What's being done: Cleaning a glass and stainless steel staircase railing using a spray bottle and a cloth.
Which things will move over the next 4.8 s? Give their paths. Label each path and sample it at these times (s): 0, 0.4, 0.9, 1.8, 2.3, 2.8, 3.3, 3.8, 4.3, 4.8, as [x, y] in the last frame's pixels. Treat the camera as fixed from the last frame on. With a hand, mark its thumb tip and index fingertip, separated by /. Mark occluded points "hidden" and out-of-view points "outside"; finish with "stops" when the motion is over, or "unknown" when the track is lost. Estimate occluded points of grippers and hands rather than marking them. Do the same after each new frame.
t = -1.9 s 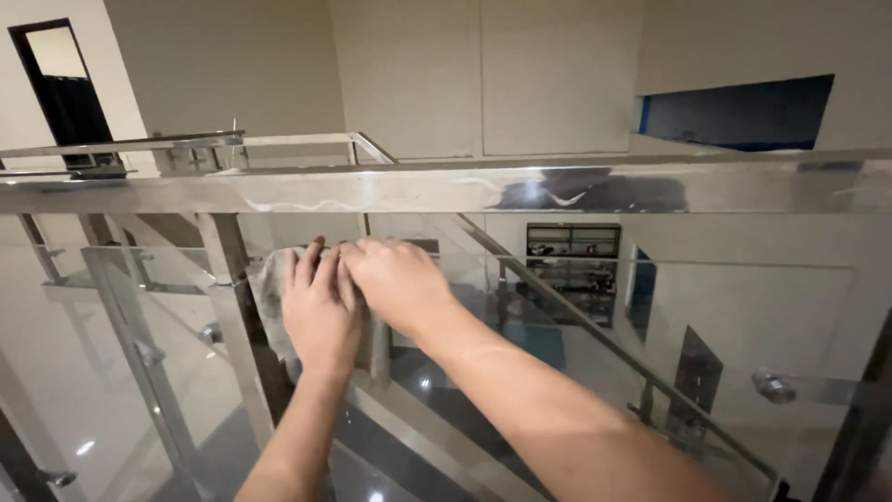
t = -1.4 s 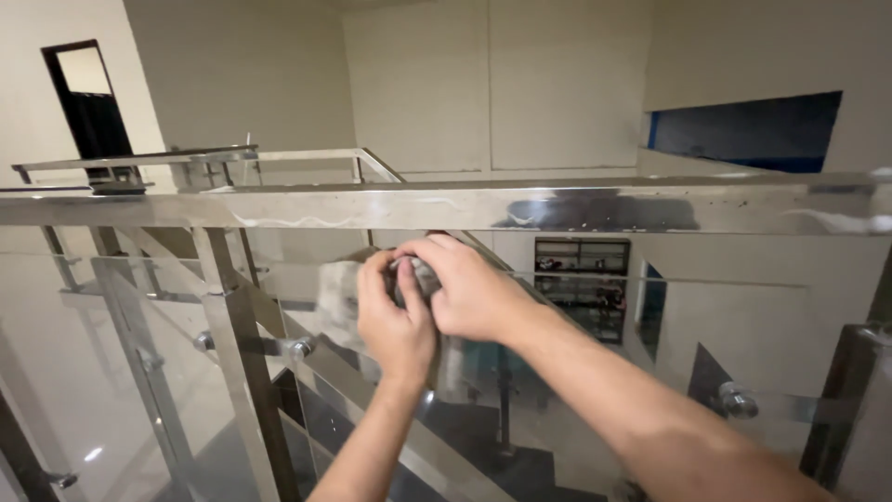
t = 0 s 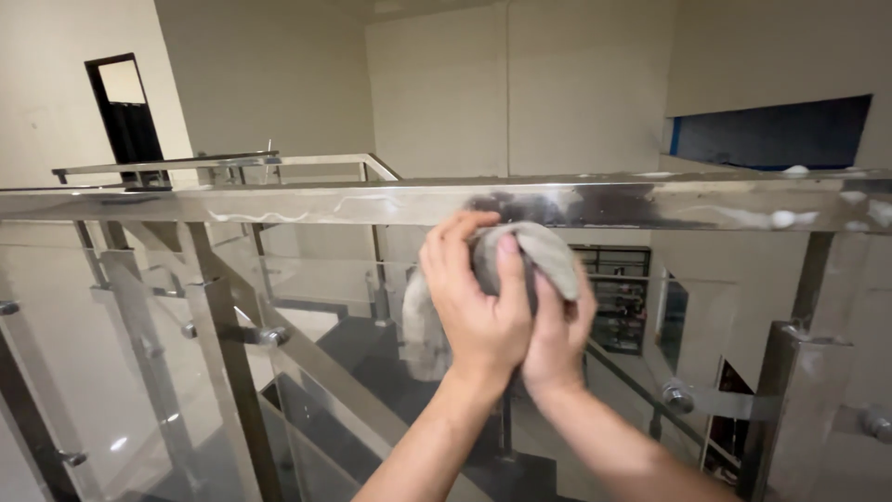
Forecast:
gray cleaning cloth: [519, 258] [607, 235] [666, 259] [683, 304] [681, 335] [686, 347] [675, 354] [728, 454] [756, 420] [733, 337]
left hand: [513, 241]/[491, 216] [573, 215]/[551, 196] [637, 262]/[646, 239] [680, 308]/[663, 295] [674, 340]/[647, 311] [668, 352]/[652, 331] [677, 362]/[655, 339] [716, 382]/[700, 370] [768, 357]/[709, 319] [683, 272]/[664, 280]
right hand: [547, 271]/[531, 254] [613, 239]/[632, 232] [657, 262]/[701, 261] [688, 311]/[721, 302] [680, 344]/[710, 334] [681, 358]/[703, 345] [683, 365]/[674, 351] [742, 357]/[727, 352] [804, 283]/[779, 305] [805, 262]/[830, 262]

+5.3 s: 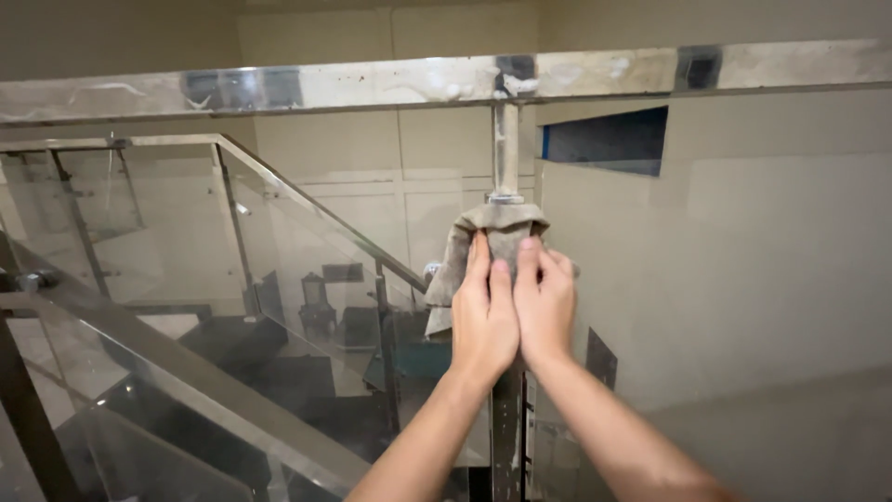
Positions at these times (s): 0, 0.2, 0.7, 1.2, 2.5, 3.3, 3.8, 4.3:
gray cleaning cloth: [499, 244] [488, 235] [491, 225] [501, 296] [497, 303] [484, 309] [508, 299] [521, 315]
left hand: [494, 263]/[478, 235] [495, 249]/[478, 217] [499, 243]/[477, 206] [519, 343]/[482, 294] [540, 359]/[496, 307] [476, 339]/[453, 292] [487, 320]/[482, 269] [506, 352]/[493, 296]
right hand: [534, 243]/[530, 254] [512, 225]/[518, 212] [502, 237]/[526, 198] [515, 325]/[530, 295] [498, 351]/[513, 291] [487, 353]/[525, 293] [544, 321]/[546, 264] [546, 339]/[569, 289]

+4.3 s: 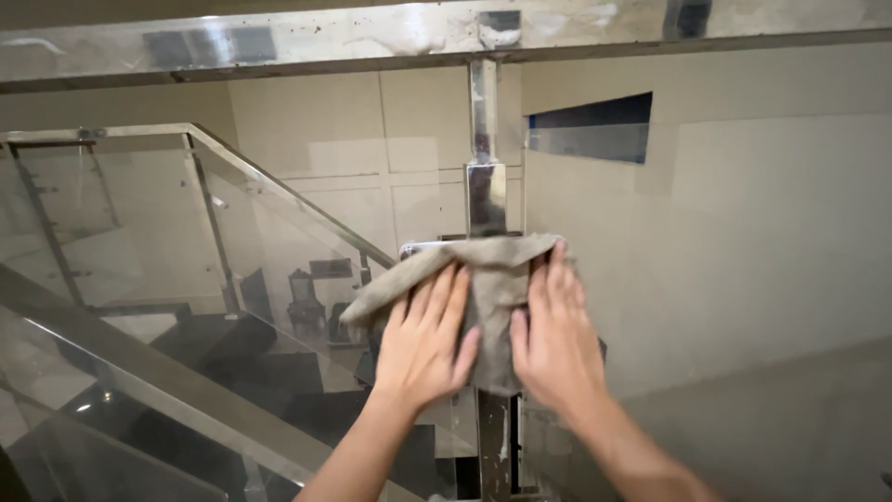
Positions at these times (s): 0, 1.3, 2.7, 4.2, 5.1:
gray cleaning cloth: [491, 290] [483, 181] [482, 143] [490, 247] [488, 345]
left hand: [475, 330]/[459, 269] [483, 164]/[462, 140] [460, 155]/[462, 143] [494, 280]/[484, 236] [515, 373]/[498, 352]
right hand: [518, 315]/[542, 260] [504, 157]/[489, 159] [487, 157]/[515, 125] [500, 292]/[505, 260] [511, 392]/[509, 372]

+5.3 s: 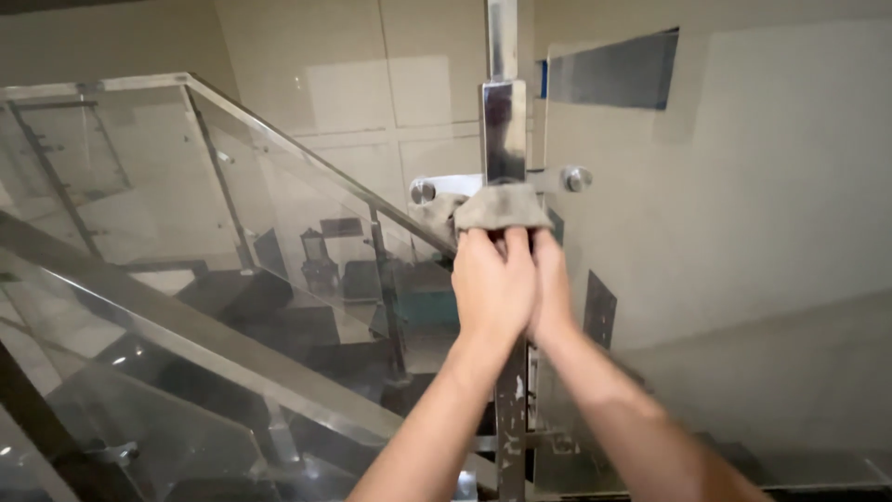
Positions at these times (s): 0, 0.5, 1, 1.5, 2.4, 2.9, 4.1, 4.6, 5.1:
gray cleaning cloth: [498, 209] [499, 270] [499, 318] [510, 385] [516, 261] [517, 308] [510, 434] [523, 319] [512, 375]
left hand: [516, 223]/[502, 236] [508, 297]/[497, 265] [502, 341]/[494, 310] [507, 404]/[503, 380] [511, 271]/[503, 262] [521, 327]/[507, 298] [507, 470]/[507, 441] [502, 330]/[513, 314] [497, 389]/[501, 370]
right hand: [505, 246]/[512, 239] [505, 303]/[515, 266] [509, 346]/[513, 316] [509, 403]/[516, 368] [516, 283]/[513, 266] [519, 325]/[523, 293] [504, 479]/[503, 429] [505, 376]/[522, 318] [497, 429]/[498, 383]

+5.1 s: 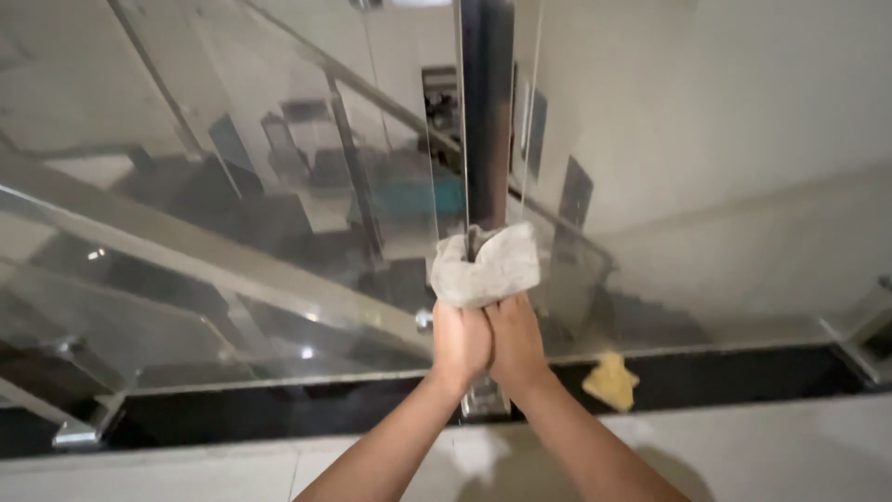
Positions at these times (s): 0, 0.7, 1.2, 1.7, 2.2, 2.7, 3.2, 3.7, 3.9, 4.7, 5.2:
gray cleaning cloth: [486, 268] [485, 357] [483, 336] [467, 381] [477, 394] [491, 428] [479, 366] [473, 400] [471, 418] [465, 356] [466, 393]
left hand: [469, 284]/[475, 264] [509, 384]/[480, 349] [476, 345]/[453, 321] [458, 398]/[439, 372] [470, 414]/[450, 406] [498, 442]/[456, 418] [454, 380]/[453, 364] [452, 413]/[460, 407] [454, 429]/[453, 421] [456, 366]/[452, 352] [467, 404]/[436, 377]
right hand: [470, 323]/[472, 277] [491, 419]/[498, 377] [483, 356]/[506, 329] [475, 399]/[492, 373] [479, 420]/[507, 387] [507, 423]/[512, 394] [470, 382]/[482, 373] [473, 416]/[474, 406] [477, 436]/[481, 427] [485, 362]/[469, 353] [468, 410]/[465, 413]

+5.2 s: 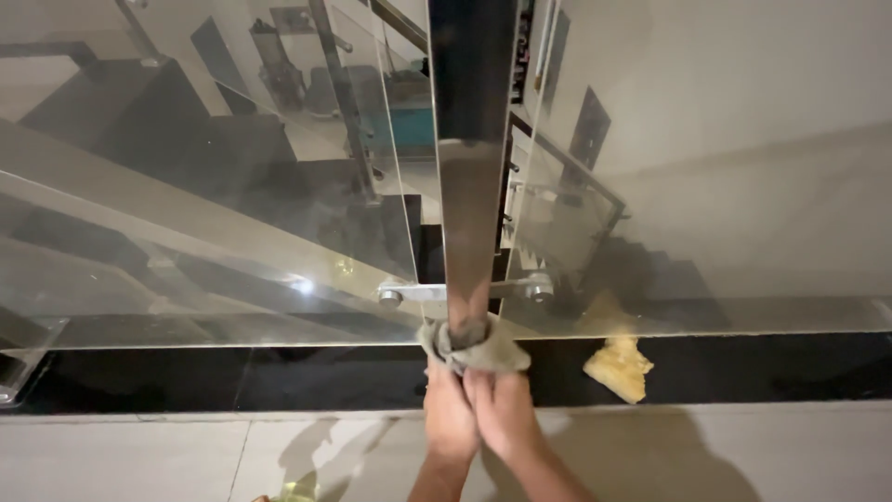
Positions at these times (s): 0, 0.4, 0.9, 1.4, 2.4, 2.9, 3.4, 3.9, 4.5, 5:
gray cleaning cloth: [474, 349] [472, 381] [474, 380] [469, 399] [475, 419] [472, 369] [474, 374] [475, 373] [468, 378] [464, 380]
left hand: [475, 361]/[440, 330] [476, 406]/[453, 387] [481, 401]/[453, 374] [463, 423]/[453, 412] [475, 444]/[455, 411] [482, 404]/[455, 356] [480, 413]/[465, 344] [485, 414]/[459, 355] [457, 430]/[433, 386] [437, 460]/[433, 426]
right hand: [476, 366]/[472, 368] [489, 403]/[494, 400] [499, 388]/[499, 369] [460, 436]/[462, 418] [474, 445]/[500, 409] [474, 403]/[490, 365] [470, 404]/[470, 354] [473, 399]/[483, 345] [487, 380]/[502, 375] [489, 376]/[505, 365]

